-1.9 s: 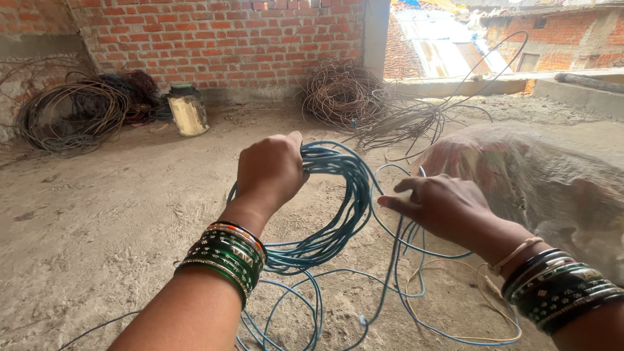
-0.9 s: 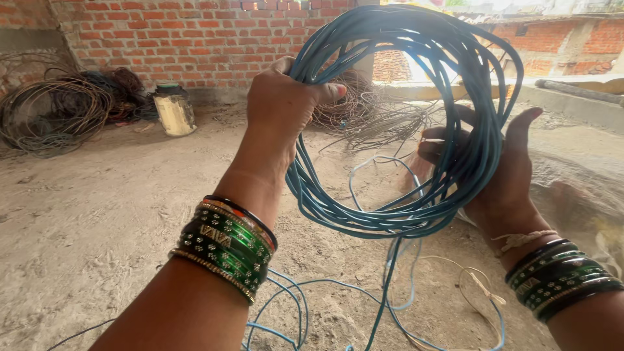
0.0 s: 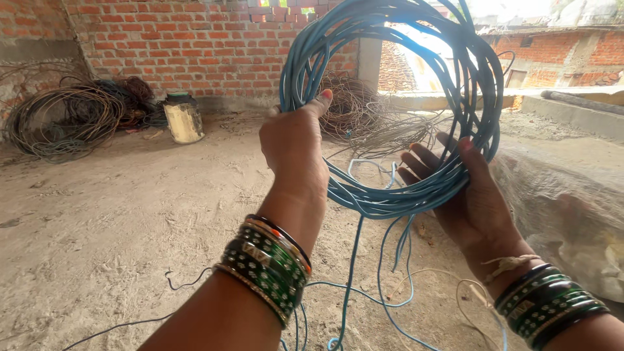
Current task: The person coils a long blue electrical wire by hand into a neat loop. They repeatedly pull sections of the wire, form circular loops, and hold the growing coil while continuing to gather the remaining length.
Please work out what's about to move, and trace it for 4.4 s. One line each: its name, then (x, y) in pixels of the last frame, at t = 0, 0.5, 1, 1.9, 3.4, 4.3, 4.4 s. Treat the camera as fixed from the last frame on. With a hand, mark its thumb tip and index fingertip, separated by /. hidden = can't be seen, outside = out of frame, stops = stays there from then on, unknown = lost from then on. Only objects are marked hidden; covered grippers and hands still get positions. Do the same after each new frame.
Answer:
coil of blue electrical wire: (392, 105) (463, 113) (419, 180) (386, 217) (246, 182) (335, 229) (329, 226)
left hand: (327, 92)/(310, 104) (370, 186)/(377, 211) (302, 181)/(309, 192) (432, 208)/(433, 212) (204, 157)/(192, 164) (348, 172)/(363, 155) (346, 171)/(364, 157)
right hand: (470, 143)/(441, 141) (507, 157)/(512, 161) (483, 177)/(476, 170) (420, 191)/(417, 194) (492, 187)/(493, 189) (370, 215)/(382, 185) (385, 195)/(382, 188)

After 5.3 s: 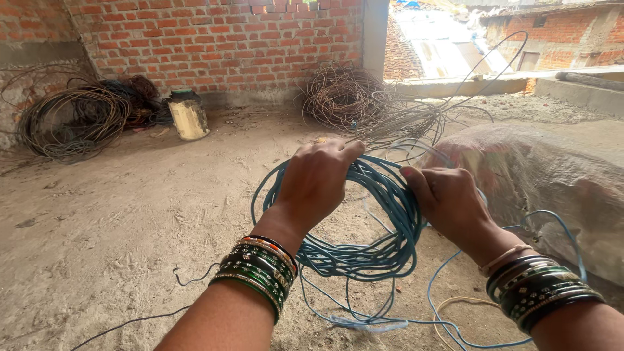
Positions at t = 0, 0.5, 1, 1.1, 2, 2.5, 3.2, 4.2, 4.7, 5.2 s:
coil of blue electrical wire: (341, 216) (339, 172) (339, 155) (356, 149) (372, 150) (363, 207) (337, 194) (339, 140) (397, 95) (381, 106)
left hand: (339, 157)/(360, 147) (324, 116)/(334, 101) (325, 88)/(325, 86) (333, 85)/(328, 71) (322, 92)/(307, 91) (355, 160)/(372, 105) (337, 154)/(356, 146) (319, 94)/(327, 94) (329, 50)/(322, 25) (306, 84)/(297, 67)
right hand: (404, 170)/(416, 195) (441, 156)/(404, 169) (390, 195)/(397, 173) (402, 172)/(416, 167) (425, 158)/(424, 162) (397, 181)/(408, 184) (391, 236)/(395, 179) (408, 218)/(409, 174) (413, 178)/(431, 140) (420, 151)/(422, 137)

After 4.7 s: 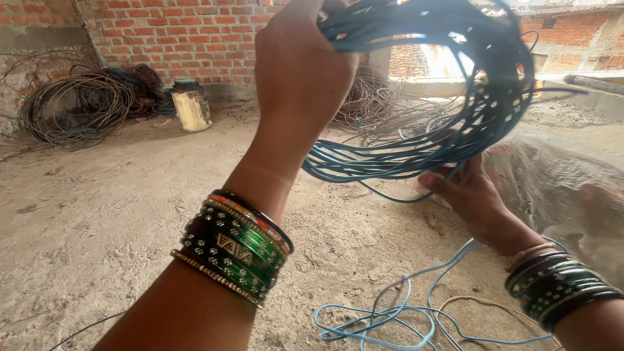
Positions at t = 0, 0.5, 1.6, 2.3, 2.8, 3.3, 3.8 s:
coil of blue electrical wire: (411, 90) (394, 101) (403, 144) (351, 242) (345, 222) (300, 190) (329, 189)
left hand: (344, 40)/(339, 14) (318, 76)/(309, 57) (325, 120)/(339, 59) (365, 167)/(369, 160) (332, 131)/(353, 128) (234, 116)/(240, 131) (278, 123)/(276, 124)
right hand: (422, 175)/(442, 138) (431, 148)/(433, 135) (449, 142)/(462, 141) (372, 201)/(395, 193) (438, 161)/(396, 187) (538, 173)/(519, 181) (452, 150)/(440, 150)

